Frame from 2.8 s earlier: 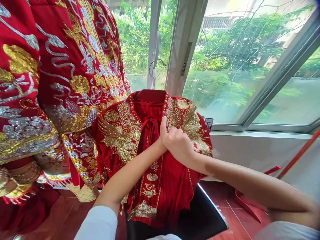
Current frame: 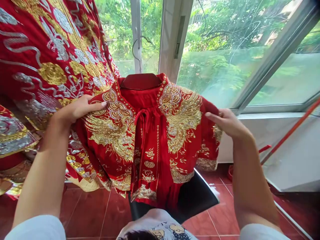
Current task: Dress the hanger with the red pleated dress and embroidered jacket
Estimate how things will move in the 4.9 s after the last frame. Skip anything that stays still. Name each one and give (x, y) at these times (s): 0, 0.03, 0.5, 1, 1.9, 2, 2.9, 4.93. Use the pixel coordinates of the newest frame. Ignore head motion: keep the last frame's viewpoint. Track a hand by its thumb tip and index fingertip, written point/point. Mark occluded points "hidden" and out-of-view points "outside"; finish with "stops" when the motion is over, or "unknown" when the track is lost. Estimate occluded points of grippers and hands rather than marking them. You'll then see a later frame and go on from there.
red jacket with gold embroidery: (158, 130) (157, 130) (149, 127) (139, 134) (144, 130) (145, 129) (145, 132) (143, 128)
left hand: (108, 105)/(105, 109) (107, 104)/(106, 109) (136, 137)/(127, 124) (137, 148)/(135, 160) (130, 138)/(130, 137) (130, 135)/(129, 128) (115, 71)/(109, 80) (144, 158)/(140, 167)

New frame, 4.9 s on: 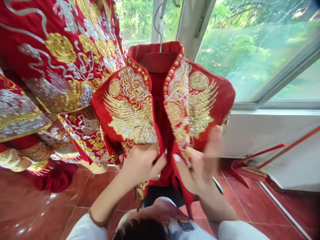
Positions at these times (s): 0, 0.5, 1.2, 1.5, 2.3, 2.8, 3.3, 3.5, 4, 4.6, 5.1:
red jacket with gold embroidery: (160, 117) (159, 114) (159, 111) (159, 113) (156, 115) (153, 112) (156, 115) (157, 115) (157, 114) (155, 111) (155, 114)
left hand: (159, 148)/(154, 157) (143, 145)/(141, 143) (126, 161)/(120, 157) (137, 179)/(139, 180) (135, 170)/(135, 170) (152, 175)/(149, 175) (154, 175)/(150, 175) (155, 175)/(150, 172) (155, 175)/(149, 167) (152, 173)/(148, 173) (153, 175)/(150, 177)
right hand: (166, 150)/(182, 125) (165, 145)/(174, 133) (177, 156)/(179, 155) (163, 165)/(168, 174) (176, 165)/(175, 162) (169, 174)/(167, 168) (162, 178)/(162, 169) (161, 178)/(163, 169) (157, 175)/(160, 165) (151, 174)/(154, 180) (153, 175)/(155, 178)

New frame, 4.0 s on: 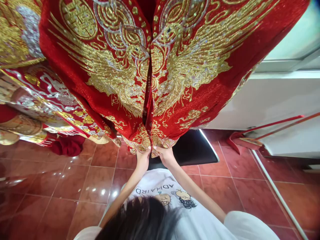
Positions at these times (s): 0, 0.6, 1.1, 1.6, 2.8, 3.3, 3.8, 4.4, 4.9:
red jacket with gold embroidery: (155, 77) (153, 72) (153, 77) (155, 78) (150, 102) (152, 99) (152, 99) (154, 98) (156, 91)
left hand: (151, 147)/(146, 139) (149, 144)/(145, 144) (149, 146)/(147, 147) (150, 146)/(146, 143) (158, 144)/(153, 141) unknown
right hand: (153, 147)/(157, 137) (148, 145)/(150, 151) (149, 146)/(151, 149) (147, 142)/(150, 144) (160, 51)/(160, 44) unknown

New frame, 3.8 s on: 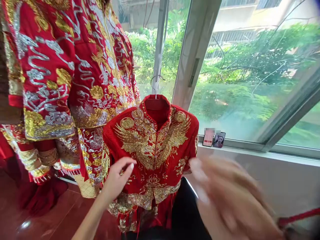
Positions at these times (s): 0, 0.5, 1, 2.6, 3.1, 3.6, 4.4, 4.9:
red jacket with gold embroidery: (153, 153) (152, 153) (154, 149) (203, 184) (203, 200) (203, 215) stops
red pleated dress: (147, 217) (147, 217) (147, 217) (147, 217) (147, 217) (147, 217) (151, 172) (151, 168)
left hand: (133, 163)/(136, 163) (153, 119)/(144, 101) (154, 120)/(139, 102) unknown
right hand: (188, 176)/(180, 168) (156, 130)/(155, 139) (153, 158)/(155, 168) (204, 151)/(205, 153) unknown

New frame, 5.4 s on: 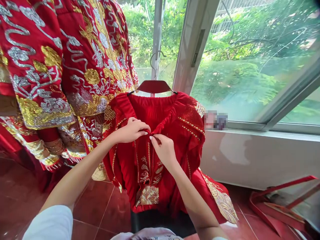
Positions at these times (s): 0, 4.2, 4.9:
red pleated dress: (155, 153) (167, 163) (167, 152)
left hand: (147, 132)/(150, 134) (190, 89)/(181, 92) (179, 93)/(176, 95)
right hand: (152, 137)/(149, 138) (207, 103)/(198, 113) (188, 85)/(188, 88)

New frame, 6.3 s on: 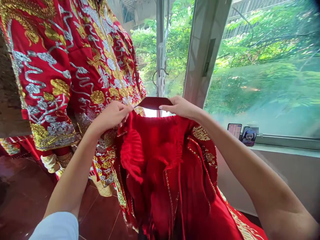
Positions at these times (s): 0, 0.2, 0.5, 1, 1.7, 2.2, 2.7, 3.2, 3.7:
red pleated dress: (165, 173) (167, 174) (166, 175) (169, 175) (163, 178) (162, 176) (167, 166) (168, 162) (168, 157)
left hand: (132, 105)/(125, 115) (131, 110)/(127, 115) (129, 108)/(124, 117) (135, 110)/(133, 122) (121, 154)/(120, 160) (133, 158)/(130, 160) (152, 183)/(154, 177) (153, 184)/(155, 181) (155, 193)/(156, 196)
right hand: (160, 108)/(168, 111) (183, 110)/(179, 110) (194, 112)/(195, 122) unknown

